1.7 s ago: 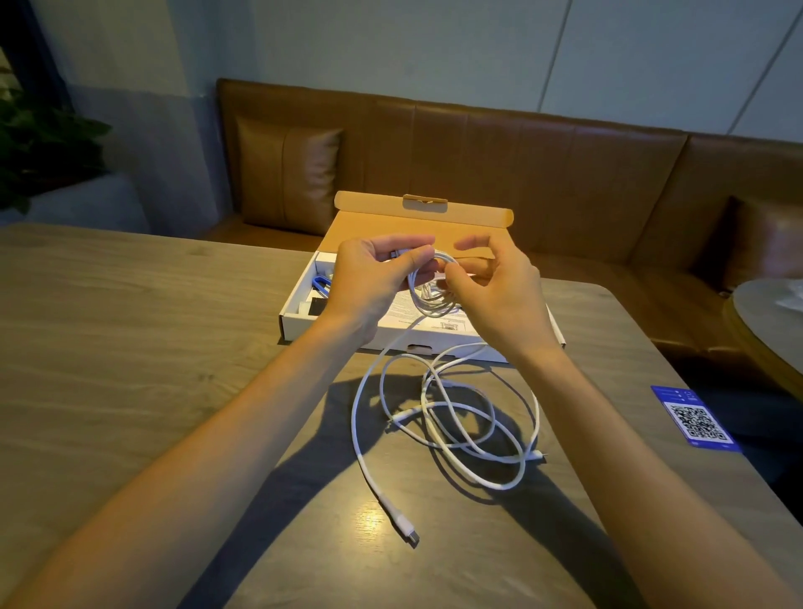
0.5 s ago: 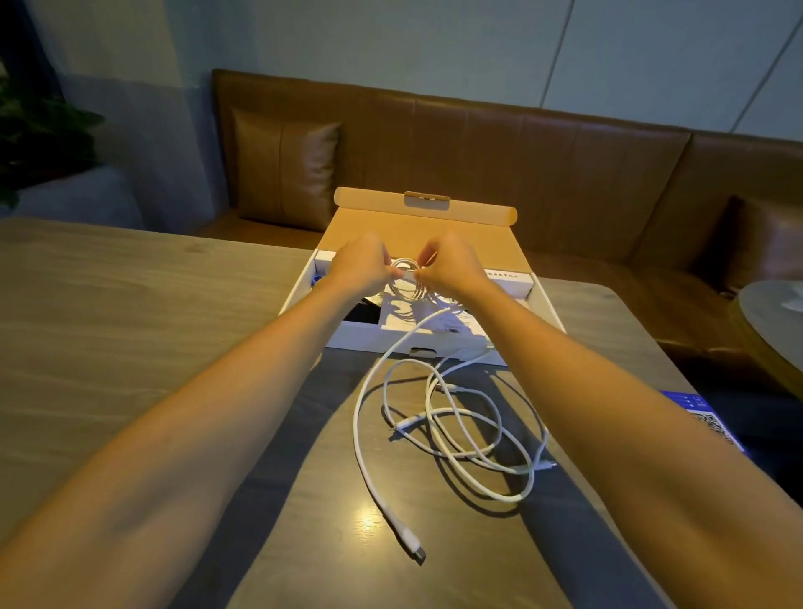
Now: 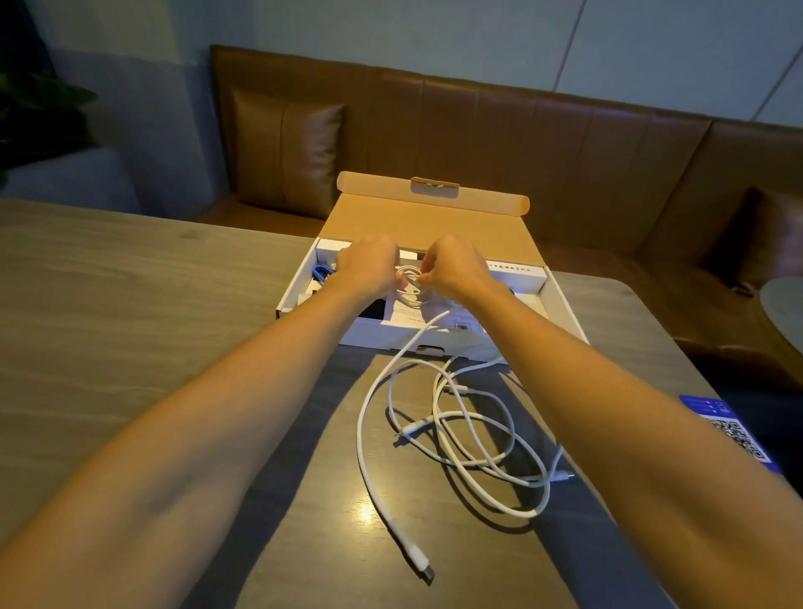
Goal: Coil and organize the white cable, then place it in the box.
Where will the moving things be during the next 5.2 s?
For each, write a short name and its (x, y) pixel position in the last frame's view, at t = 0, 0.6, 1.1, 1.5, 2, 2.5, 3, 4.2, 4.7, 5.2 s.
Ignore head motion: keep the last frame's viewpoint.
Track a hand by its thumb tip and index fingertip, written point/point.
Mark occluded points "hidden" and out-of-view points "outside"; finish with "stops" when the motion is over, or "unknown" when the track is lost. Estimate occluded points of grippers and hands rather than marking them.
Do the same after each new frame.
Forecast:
thin white coiled cable: (409, 286) (516, 369) stops
thick white USB cable: (443, 439) (443, 439) (444, 414) (495, 378) (605, 240) (473, 255) (438, 326) (467, 253) (465, 292) (455, 232)
left hand: (408, 278)/(393, 264) (417, 265)/(409, 259) (484, 318)/(478, 315) (471, 298)/(466, 308) (403, 287)/(415, 307) (448, 262)/(474, 277) (432, 217)/(462, 206) (438, 183)/(460, 234) (455, 231)/(453, 300) (469, 232)/(450, 263)
right hand: (418, 276)/(424, 273) (438, 257)/(433, 256) (480, 310)/(483, 317) (533, 261)/(525, 280) (580, 242)/(571, 254) (459, 257)/(451, 268) (412, 349)/(431, 357) (479, 218)/(472, 253) (471, 244)/(477, 255) (460, 278)/(450, 289)

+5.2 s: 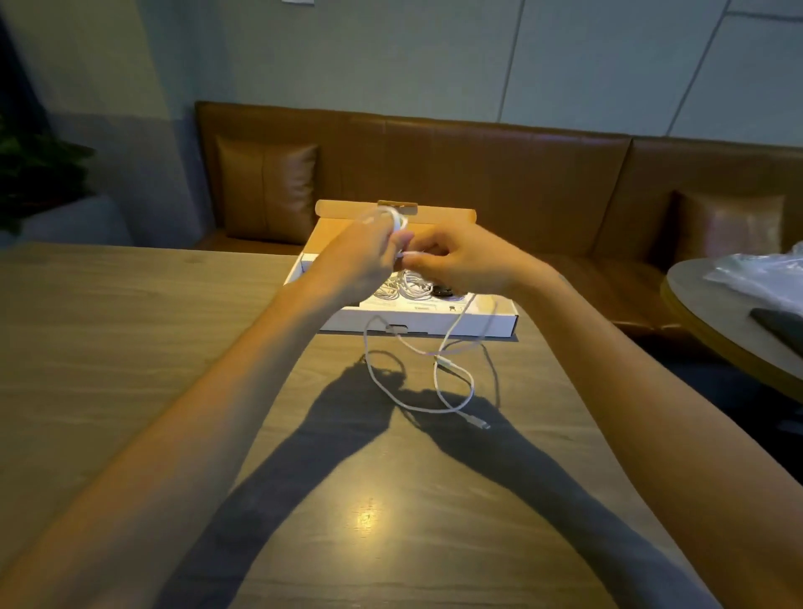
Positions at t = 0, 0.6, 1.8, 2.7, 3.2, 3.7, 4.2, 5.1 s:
thick white USB cable: (393, 226) (401, 260) (406, 260) (415, 258) (419, 265) (421, 267) (416, 263) (453, 269)
left hand: (407, 228)/(397, 252) (385, 226)/(405, 248) (397, 225)/(407, 247) (403, 224)/(410, 226) (414, 262)/(413, 270) (411, 267)/(415, 270) (426, 249)/(426, 263) (452, 288)/(441, 264)
right hand: (402, 257)/(398, 268) (415, 224)/(395, 247) (423, 249)/(413, 241) (409, 270)/(410, 234) (434, 247)/(432, 238) (437, 259)/(439, 248) (427, 266)/(430, 248) (452, 269)/(466, 261)

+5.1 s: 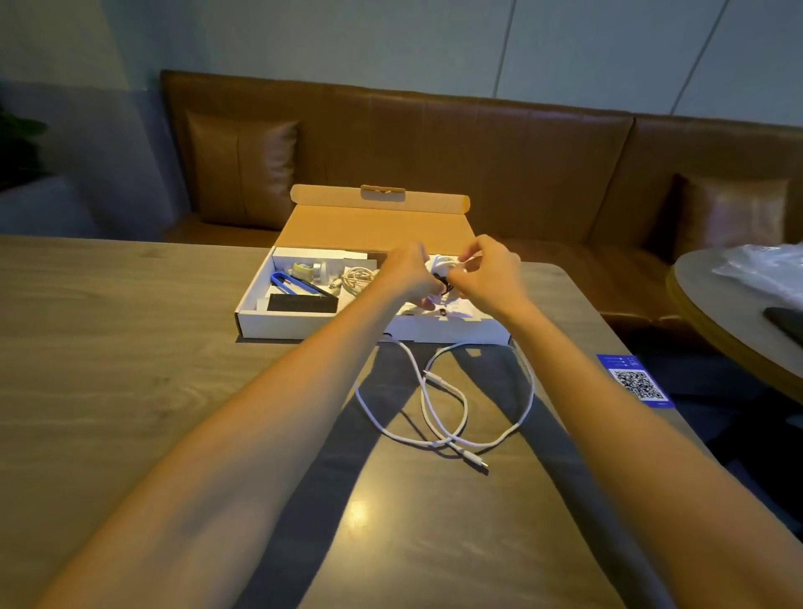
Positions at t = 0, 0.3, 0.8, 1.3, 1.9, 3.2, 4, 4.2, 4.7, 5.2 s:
thick white USB cable: (443, 271) (468, 287) (472, 299) (481, 314) stops
white charging cable: (437, 402) (437, 402) (437, 402) (437, 402) (431, 409) (485, 386) (448, 377) (399, 287) (385, 266) (398, 280)
left hand: (443, 290)/(429, 262) (469, 307)/(450, 280) (471, 303)/(455, 290) (462, 274)/(452, 277) (436, 374)/(428, 358) (397, 293)/(413, 283) (393, 249)/(414, 262) (382, 278)/(394, 315) (368, 229)/(402, 218) (400, 271)/(400, 287)
right hand: (442, 268)/(459, 259) (472, 288)/(473, 282) (476, 308)/(480, 303) (466, 281)/(464, 277) (435, 379)/(443, 375) (385, 347)/(382, 347) (379, 328)/(373, 334) (411, 258)/(415, 277) (382, 292)/(382, 299) (389, 291)/(397, 300)

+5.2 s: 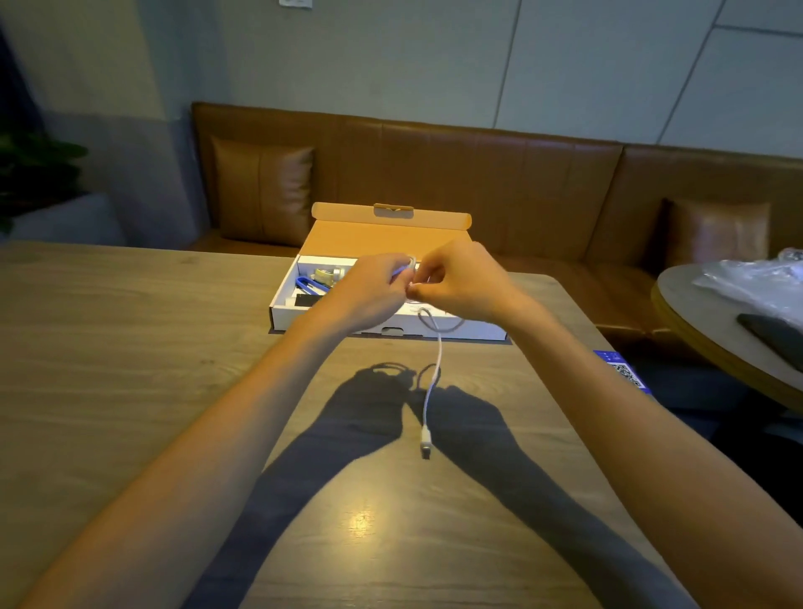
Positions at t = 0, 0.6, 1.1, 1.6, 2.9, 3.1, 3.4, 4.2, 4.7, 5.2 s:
white charging cable: (413, 274) (390, 243) (392, 290) (385, 268) (418, 296) (411, 301) (404, 307) (412, 300) (408, 305) (400, 275)
left hand: (414, 269)/(413, 284) (375, 223)/(403, 222) (393, 275)/(401, 304) (371, 238)/(396, 245) (425, 303)/(428, 284) (415, 310)/(414, 287) (399, 305)/(403, 287) (404, 306)/(396, 285) (400, 309)/(396, 296) (392, 273)/(391, 271)
right hand: (404, 284)/(411, 292) (418, 268)/(403, 279) (409, 275)/(409, 285) (397, 297)/(394, 313) (416, 282)/(425, 261) (413, 295)/(415, 267) (409, 289)/(402, 282) (415, 296)/(415, 278) (409, 301)/(412, 286) (417, 264)/(418, 253)

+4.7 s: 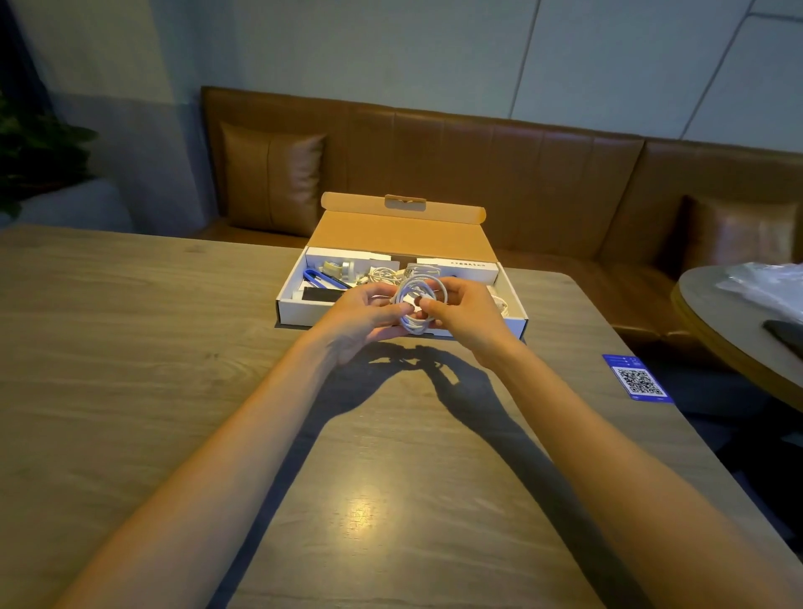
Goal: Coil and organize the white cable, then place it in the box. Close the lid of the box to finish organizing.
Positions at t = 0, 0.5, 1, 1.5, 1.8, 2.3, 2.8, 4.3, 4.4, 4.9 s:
white charging cable: (420, 303) (412, 270) (423, 293) (422, 296) (424, 297) (424, 297) (424, 297) (424, 297) (424, 297) hidden
white cardboard box with hinged lid: (401, 261) (401, 261) (401, 261) (401, 261) (401, 261) (401, 261) (404, 256) (408, 251) (407, 255) (404, 288)
left hand: (412, 306)/(408, 293) (403, 268)/(402, 266) (418, 294)/(401, 308) (417, 295)/(398, 302) (404, 274)/(392, 283) (332, 224)/(324, 238) (323, 203)/(318, 216) (304, 161)/(293, 155) (302, 172)/(290, 164) (283, 262)/(285, 256)
right hand: (422, 299)/(424, 282) (430, 259)/(432, 248) (433, 288)/(437, 278) (436, 294)/(437, 299) (437, 278)/(438, 279) (470, 248)/(472, 255) (481, 255)/(498, 237) (527, 182)/(535, 181) (528, 193)/(539, 192) (518, 288)/(521, 274)

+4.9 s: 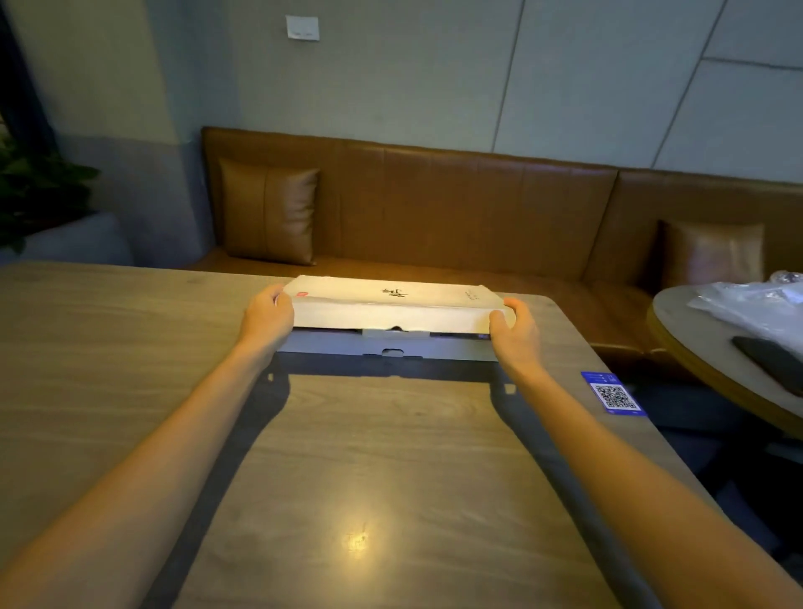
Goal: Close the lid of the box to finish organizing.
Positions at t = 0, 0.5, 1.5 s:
left hand: (280, 293)/(282, 286) (276, 312)/(275, 305) (276, 333)/(272, 337)
right hand: (498, 312)/(501, 299) (509, 331)/(507, 333) (509, 344)/(515, 344)

